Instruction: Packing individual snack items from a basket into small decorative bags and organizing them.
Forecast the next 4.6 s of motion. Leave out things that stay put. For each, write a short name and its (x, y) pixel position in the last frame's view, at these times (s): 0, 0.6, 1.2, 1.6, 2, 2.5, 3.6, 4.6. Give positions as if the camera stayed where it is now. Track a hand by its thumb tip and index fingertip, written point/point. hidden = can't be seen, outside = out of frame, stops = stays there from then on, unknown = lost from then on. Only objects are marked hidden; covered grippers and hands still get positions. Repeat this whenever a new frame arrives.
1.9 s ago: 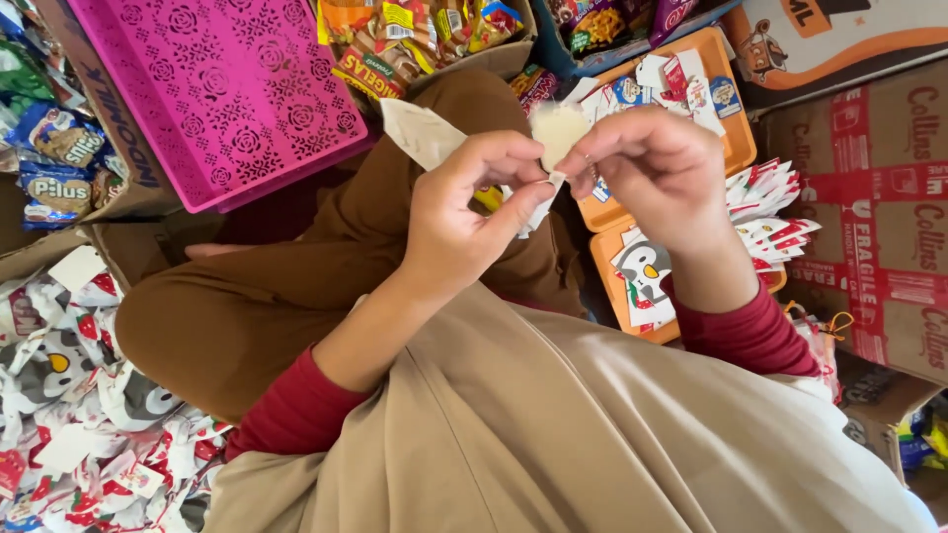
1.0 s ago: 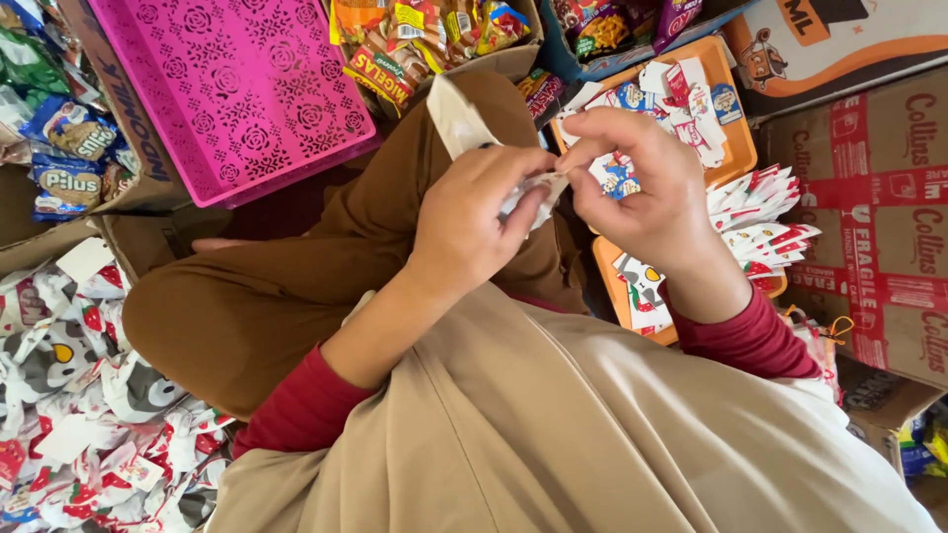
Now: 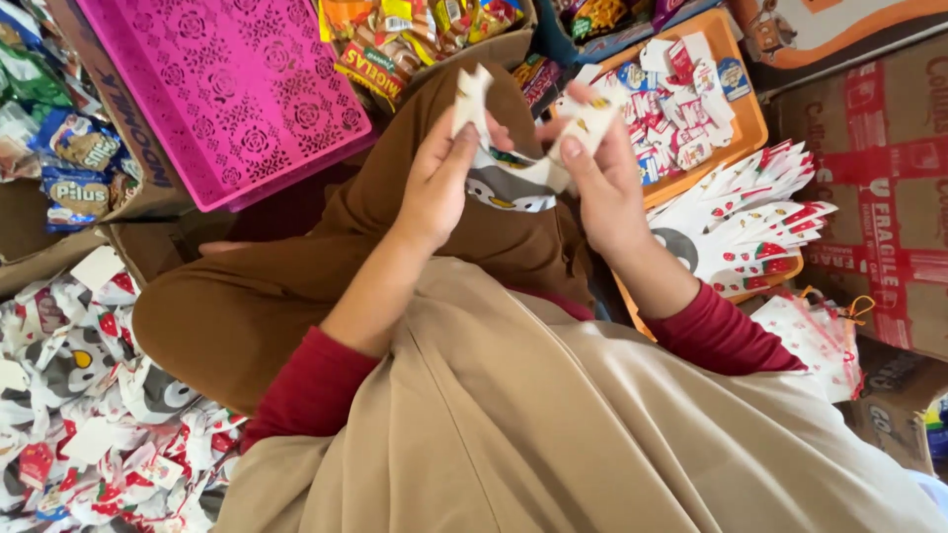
filled white penguin treat bag: (511, 181) (510, 202) (494, 203) (497, 221) (483, 180) (469, 200) hidden hidden
left hand: (470, 125)/(501, 127) (496, 165)/(492, 138) (487, 161)/(484, 152) (478, 156)/(482, 154) (410, 138)/(420, 144) (489, 248)/(434, 128) (116, 397)/(65, 443) (118, 417)/(58, 464)
right hand: (571, 137)/(571, 89) (513, 166)/(508, 164) (507, 176)/(485, 133) (493, 207)/(488, 171) (538, 185)/(531, 191) (521, 206)/(510, 202) (454, 198)/(446, 164) (453, 204)/(445, 171)

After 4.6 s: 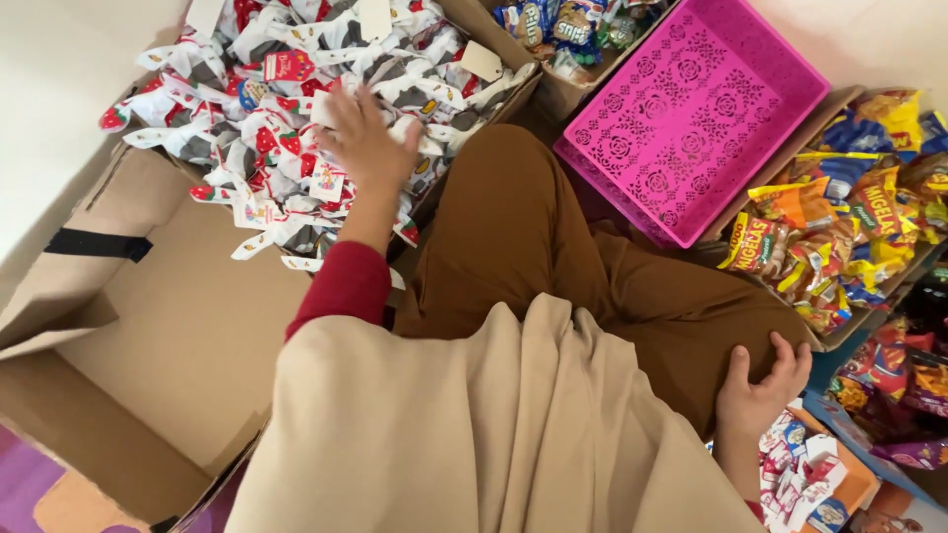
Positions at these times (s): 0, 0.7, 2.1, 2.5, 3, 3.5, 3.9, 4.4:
left hand: (415, 119)/(355, 83) (580, 180)/(564, 152) (709, 505)/(701, 466) (703, 484)/(691, 463) (714, 515)/(702, 498) (783, 521)/(765, 508) (856, 481)/(839, 463) (810, 489)/(790, 473)
right hand: (741, 352)/(773, 337) (772, 337)/(829, 328) outside outside outside outside outside outside

